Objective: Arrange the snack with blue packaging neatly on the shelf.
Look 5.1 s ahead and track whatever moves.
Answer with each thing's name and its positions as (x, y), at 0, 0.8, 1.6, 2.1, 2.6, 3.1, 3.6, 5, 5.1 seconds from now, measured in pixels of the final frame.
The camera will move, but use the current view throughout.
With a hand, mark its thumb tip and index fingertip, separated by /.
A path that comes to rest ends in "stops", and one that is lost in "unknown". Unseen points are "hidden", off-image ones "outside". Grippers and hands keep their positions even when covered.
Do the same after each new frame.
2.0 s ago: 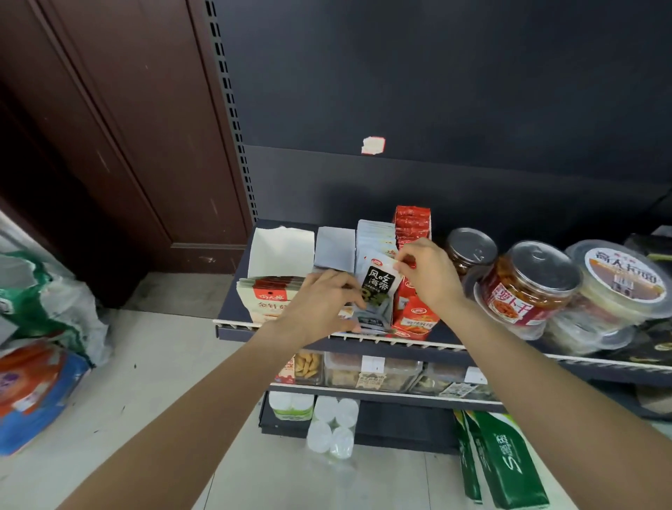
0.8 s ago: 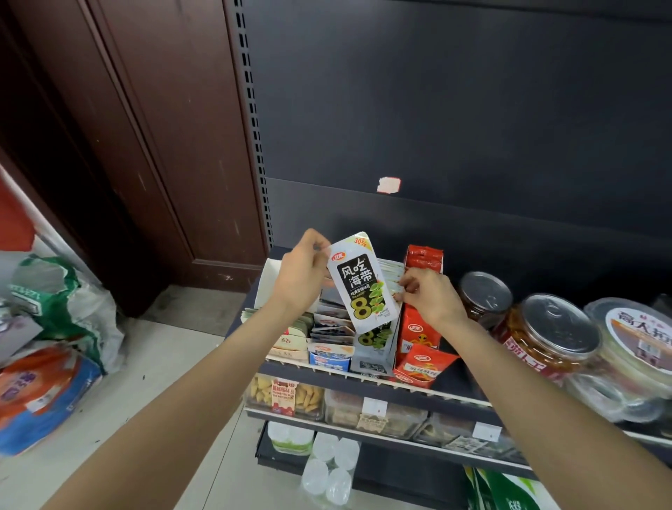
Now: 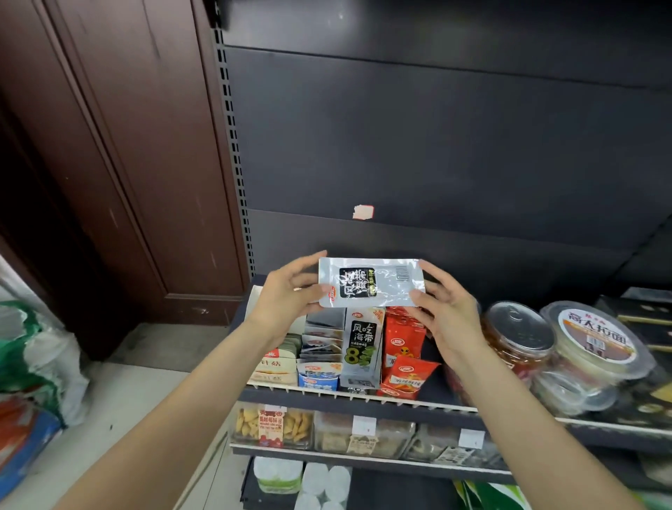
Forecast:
white and black seaweed snack packet: (371, 282) (353, 300) (368, 314) (369, 314) (370, 325) (368, 335) stops
white and black seaweed snack packet: hidden hidden hidden hidden hidden (369, 348) (358, 291) stops
left hand: (329, 283)/(328, 253) (324, 291)/(334, 277) (345, 297)/(347, 297) (352, 313)/(348, 303) (358, 389)/(364, 350) (358, 331)/(356, 336) (323, 268)/(327, 276) (317, 285)/(326, 275) (322, 279)/(326, 273)
right hand: (411, 293)/(418, 263) (409, 300)/(409, 292) (387, 303)/(381, 288) (378, 309)/(374, 298) (378, 313)/(375, 295) (381, 309)/(377, 296) (384, 289)/(383, 305) (392, 301)/(391, 293) (392, 300)/(387, 296)

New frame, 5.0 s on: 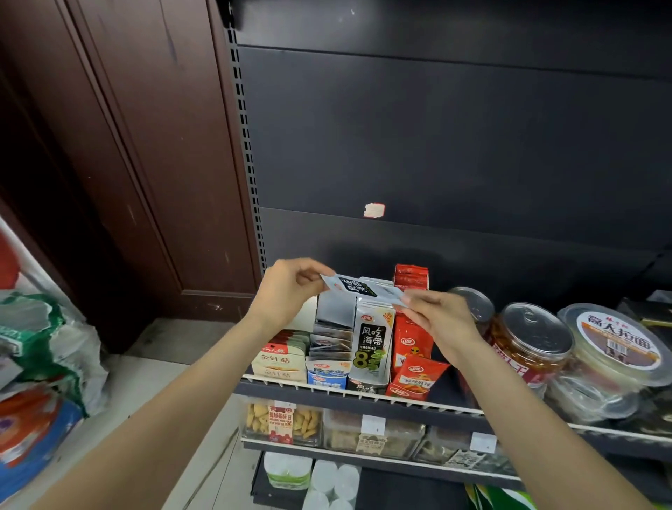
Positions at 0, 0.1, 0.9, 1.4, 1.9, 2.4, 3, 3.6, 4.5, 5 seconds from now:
white and black seaweed snack packet: (364, 289) (366, 290) (371, 337) (369, 348) (371, 342) (369, 350) stops
blue konjac snack packet: hidden hidden hidden hidden hidden (324, 329) (325, 325) (308, 312) (331, 295) (338, 293)
left hand: (325, 282)/(335, 273) (330, 277)/(335, 271) (368, 297)/(378, 292) (364, 311)/(380, 293) (329, 333)/(322, 294) (294, 350)/(295, 326) (292, 350)/(294, 326) (282, 329)/(283, 305) (286, 291)/(291, 267) (296, 293)/(297, 263)
right hand: (402, 300)/(401, 292) (402, 299)/(397, 295) (399, 309)/(385, 292) (386, 316)/(385, 291) (375, 302)/(365, 288) (319, 339)/(326, 322) (342, 323)/(334, 318) (340, 293)/(334, 286) (378, 305)/(377, 281) (388, 298)/(382, 277)

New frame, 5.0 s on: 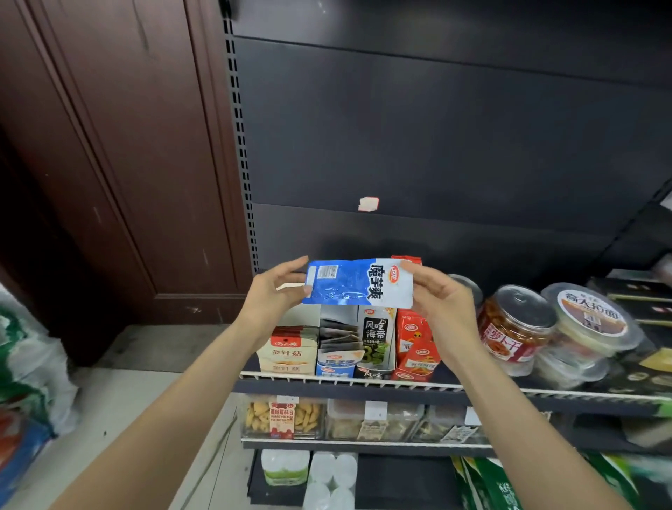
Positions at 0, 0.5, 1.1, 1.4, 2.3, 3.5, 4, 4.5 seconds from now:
blue konjac snack packet: (358, 283) (301, 264) (318, 278) (316, 280) (311, 272) (317, 293) stops
blue konjac snack packet: hidden hidden hidden hidden hidden (335, 313) (351, 287) (370, 289)
left hand: (311, 286)/(309, 256) (307, 317)/(307, 266) (309, 311)/(306, 272) (306, 305)/(307, 271) (308, 305)/(308, 266) (301, 338)/(304, 325) (317, 296)/(323, 283) (330, 292)/(333, 292)
right hand: (404, 285)/(399, 265) (375, 258)/(375, 255) (367, 264)/(363, 260) (356, 276)/(349, 272) (345, 271)/(343, 260) (342, 309)/(340, 311) (388, 268)/(382, 271) (434, 276)/(416, 297)

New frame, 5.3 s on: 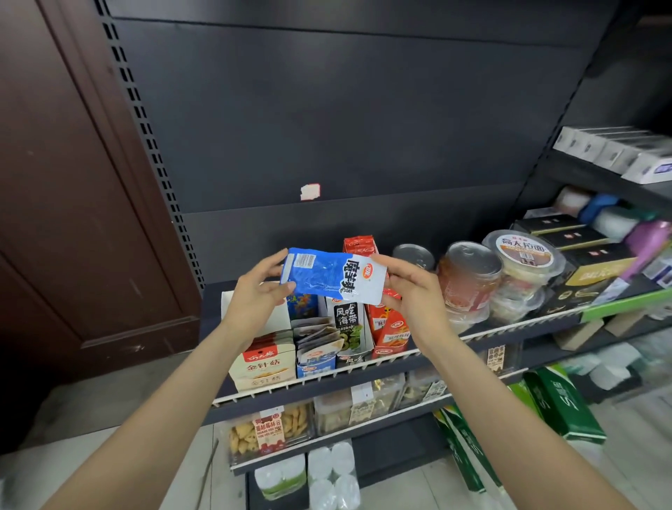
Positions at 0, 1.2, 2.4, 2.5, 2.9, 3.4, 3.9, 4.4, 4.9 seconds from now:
blue konjac snack packet: (334, 276) (298, 292) stops
blue konjac snack packet: hidden hidden (294, 320) (293, 321) (297, 316) (314, 268) (328, 257) (320, 261) (306, 267)
left hand: (293, 280)/(288, 247) (250, 280)/(262, 286) (290, 342)/(282, 324) (289, 342)/(281, 328) (289, 342)/(282, 329) (287, 274)/(287, 275) (287, 273)/(284, 249) (281, 278)/(276, 241) (280, 288)/(285, 281)
right hand: (386, 276)/(371, 257) (310, 266)/(307, 268) (319, 315)/(309, 315) (320, 312)/(311, 312) (316, 309)/(313, 309) (355, 244)/(349, 242) (374, 253)/(365, 247) (363, 274)/(361, 239) (348, 250)/(342, 248)

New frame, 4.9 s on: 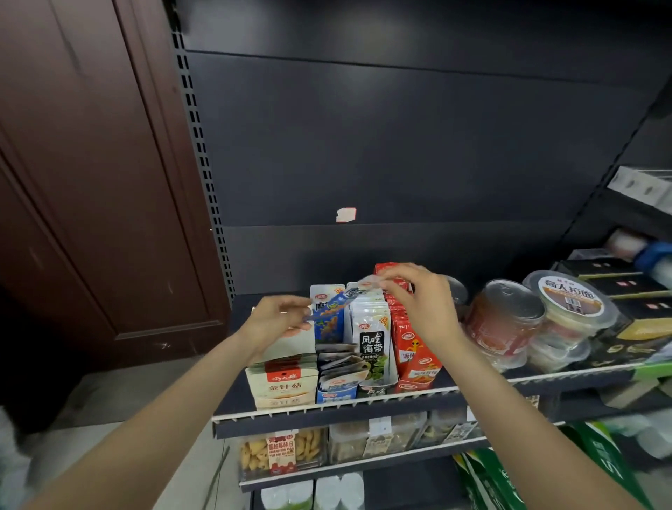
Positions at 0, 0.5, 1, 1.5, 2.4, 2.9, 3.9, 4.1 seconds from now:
blue konjac snack packet: (342, 300) (330, 294) (314, 305) (310, 302) (326, 331) stops
blue konjac snack packet: hidden hidden hidden hidden (335, 338) (350, 302) (355, 300) (348, 303)
left hand: (309, 310)/(315, 303) (298, 313)/(305, 294) (299, 323)/(308, 295) (299, 318)/(307, 294) (312, 349)/(315, 342) (315, 286)/(323, 303) (315, 301)/(307, 253) (306, 302)/(304, 261)
right hand: (382, 280)/(376, 278) (357, 282)/(354, 279) (336, 289)/(328, 288) (332, 307)/(327, 300) (352, 320)/(348, 316) (385, 279)/(380, 273) (388, 310)/(390, 273) (393, 302)/(384, 278)

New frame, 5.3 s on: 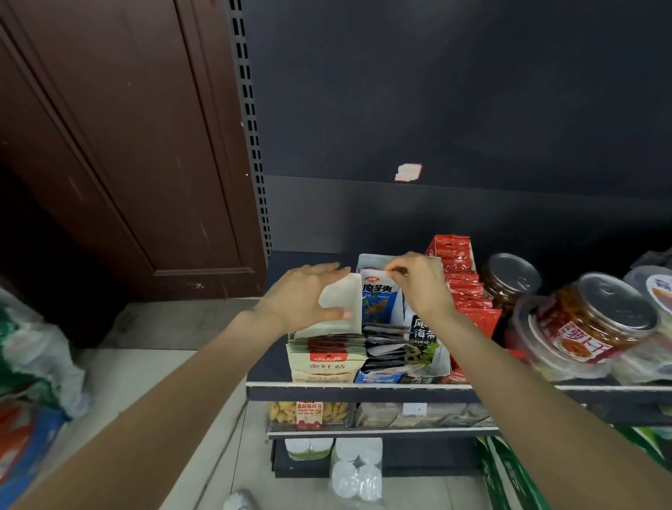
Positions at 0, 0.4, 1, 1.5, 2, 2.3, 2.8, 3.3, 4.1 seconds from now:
blue konjac snack packet: (378, 298) (374, 291) (388, 310) stops
blue konjac snack packet: hidden hidden (384, 334) (395, 319) (420, 278) (421, 277) (413, 267) (415, 267) (419, 273)
left hand: (348, 308)/(350, 261) (350, 306)/(351, 261) (355, 357)/(353, 329) (362, 340)/(356, 314) (375, 265)/(379, 280) (378, 273)/(375, 268) (379, 278)/(367, 233) (377, 283)/(367, 233) (350, 300)/(350, 261)
right hand: (390, 271)/(383, 271) (393, 265)/(389, 257) (405, 329)/(390, 322) (412, 312)/(405, 308) (474, 269)/(474, 269) (477, 274)/(465, 267) (455, 296)/(462, 251) (479, 270)/(465, 242) (448, 245)/(441, 239)

